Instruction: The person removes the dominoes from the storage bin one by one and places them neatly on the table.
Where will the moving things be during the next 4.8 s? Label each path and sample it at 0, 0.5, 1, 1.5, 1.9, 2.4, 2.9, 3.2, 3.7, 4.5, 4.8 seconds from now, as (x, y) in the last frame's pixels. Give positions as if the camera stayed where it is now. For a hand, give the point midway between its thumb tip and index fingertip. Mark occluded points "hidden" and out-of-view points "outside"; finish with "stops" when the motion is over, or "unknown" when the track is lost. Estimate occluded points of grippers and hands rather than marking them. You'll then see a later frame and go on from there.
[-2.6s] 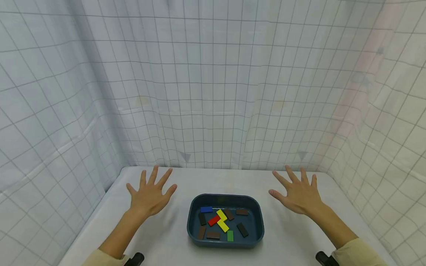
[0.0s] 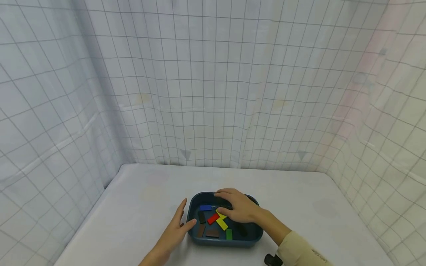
red domino: (213, 219) (213, 219) (212, 219) (212, 217) (212, 210) (222, 201) (241, 195) (253, 195) (268, 199) (273, 206) (273, 207)
left hand: (185, 207) (186, 217) stops
right hand: (209, 202) (204, 211) (202, 217) (203, 217) (204, 210) (213, 199) (233, 192) (245, 191) (259, 195) (265, 204) (265, 205)

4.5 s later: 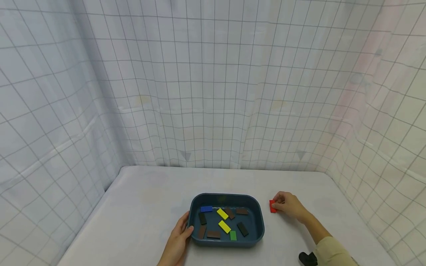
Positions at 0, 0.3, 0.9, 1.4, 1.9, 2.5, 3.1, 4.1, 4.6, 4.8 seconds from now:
right hand: (266, 204) (266, 205) (266, 204) (265, 200) (257, 197) (245, 196) (227, 206) (221, 214) stops

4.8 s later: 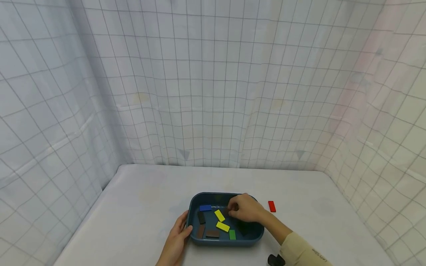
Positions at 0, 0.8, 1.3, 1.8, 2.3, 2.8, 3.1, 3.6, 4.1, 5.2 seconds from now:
brown domino: (232, 209) (234, 195) (246, 192) (261, 192) (275, 197) (282, 205) stops
right hand: (222, 211) (228, 197) (239, 193) (255, 192) (268, 198) (275, 204) (276, 206) (276, 206) (276, 207) (259, 192)

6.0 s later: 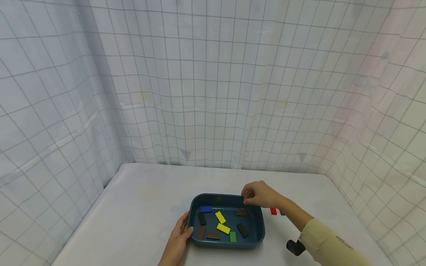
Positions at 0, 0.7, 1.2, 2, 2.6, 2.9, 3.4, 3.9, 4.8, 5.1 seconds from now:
brown domino: (242, 213) (240, 211) (237, 214) (240, 200) (255, 196) (265, 198) (280, 200) (291, 207) stops
right hand: (236, 199) (231, 213) (228, 219) (231, 203) (245, 197) (255, 196) (269, 197) (280, 206) stops

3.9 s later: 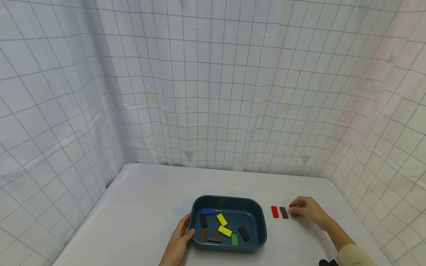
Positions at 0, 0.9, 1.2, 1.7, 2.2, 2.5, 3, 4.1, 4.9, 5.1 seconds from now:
black domino: (244, 233) (244, 233) (244, 233) (244, 233) (244, 233) (244, 233) (244, 233) (242, 230) (240, 214) (242, 208)
right hand: (282, 208) (283, 210) (283, 209) (280, 202) (267, 198) (260, 197) (238, 207) (232, 230) (228, 213) (232, 207)

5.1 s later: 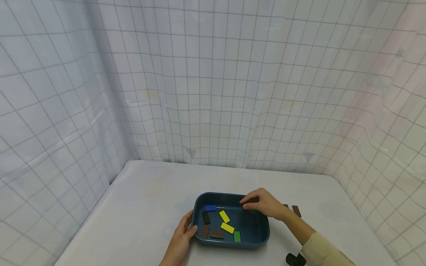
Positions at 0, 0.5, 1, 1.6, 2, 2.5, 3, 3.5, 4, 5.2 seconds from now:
black domino: (245, 206) (268, 203) (295, 204) (307, 211) stops
right hand: (235, 205) (257, 199) (285, 198) (295, 205) (296, 206) (296, 207) (294, 199) (283, 196) (265, 194) (223, 201)

